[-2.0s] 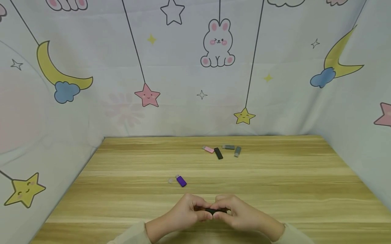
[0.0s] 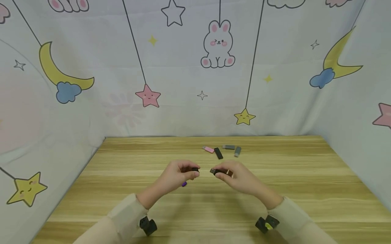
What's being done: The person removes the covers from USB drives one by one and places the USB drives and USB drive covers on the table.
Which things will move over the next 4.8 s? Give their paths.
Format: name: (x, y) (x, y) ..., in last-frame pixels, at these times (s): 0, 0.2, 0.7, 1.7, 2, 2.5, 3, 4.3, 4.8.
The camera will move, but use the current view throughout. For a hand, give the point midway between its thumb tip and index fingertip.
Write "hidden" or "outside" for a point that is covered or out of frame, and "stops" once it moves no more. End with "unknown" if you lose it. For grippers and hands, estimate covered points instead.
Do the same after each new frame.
black USB drive body: (219, 171) (219, 167) (216, 161) (210, 167) (208, 169) (207, 176) stops
right hand: (210, 172) (210, 168) (208, 161) (204, 164) (203, 166) (201, 171) stops

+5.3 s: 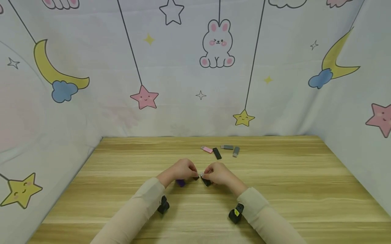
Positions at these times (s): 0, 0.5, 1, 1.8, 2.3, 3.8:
left hand: (195, 174) (196, 167) (198, 155) (200, 143) (202, 142) (203, 148)
right hand: (200, 174) (203, 166) (204, 155) (207, 143) (206, 143) (204, 148)

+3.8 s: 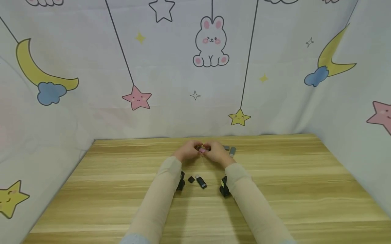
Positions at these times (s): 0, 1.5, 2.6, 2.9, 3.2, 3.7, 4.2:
pink USB drive: (203, 150) (202, 154) (202, 155) (202, 155) (202, 154) (206, 162) (211, 179)
clear USB cap: hidden (198, 154) (197, 155) (197, 154) (197, 154) (200, 161) (204, 178)
left hand: (199, 148) (196, 155) (195, 157) (194, 156) (194, 156) (199, 163) (203, 181)
right hand: (200, 149) (198, 151) (198, 154) (197, 155) (197, 155) (201, 162) (206, 179)

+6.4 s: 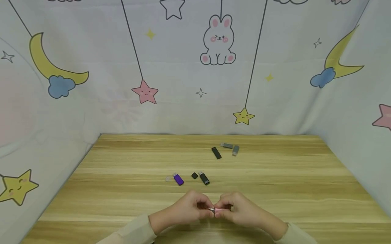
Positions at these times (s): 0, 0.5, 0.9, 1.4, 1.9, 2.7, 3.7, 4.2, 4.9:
pink USB drive: (219, 210) (221, 206) (225, 197) (229, 184) (229, 174) (228, 167) (225, 174) stops
clear USB cap: (211, 209) (211, 204) (208, 198) (207, 189) (208, 175) (215, 166) (216, 170) stops
left hand: (211, 212) (209, 206) (207, 201) (205, 190) (207, 175) (213, 166) (213, 170) stops
right hand: (209, 212) (212, 206) (216, 198) (221, 186) (223, 174) (221, 165) (219, 171) stops

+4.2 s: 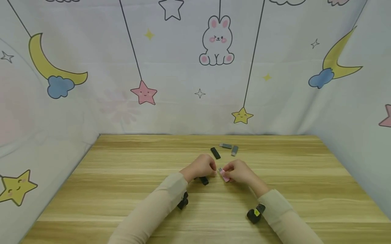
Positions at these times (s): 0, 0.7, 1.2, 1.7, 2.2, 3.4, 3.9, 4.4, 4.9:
left hand: (212, 172) (213, 170) (212, 170) (213, 170) (212, 166) (208, 146) stops
right hand: (218, 172) (218, 172) (220, 171) (220, 171) (220, 169) (216, 147) (215, 147) (213, 150) (213, 151)

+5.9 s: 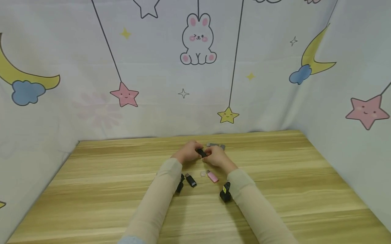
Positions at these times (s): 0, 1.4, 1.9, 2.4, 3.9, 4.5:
black capped USB drive: (202, 152) (201, 156) (201, 156) (200, 154) (207, 178) (208, 178)
left hand: (199, 152) (195, 156) (195, 157) (194, 156) (201, 183) (203, 185)
right hand: (200, 156) (200, 157) (200, 158) (199, 156) (200, 177) (201, 182)

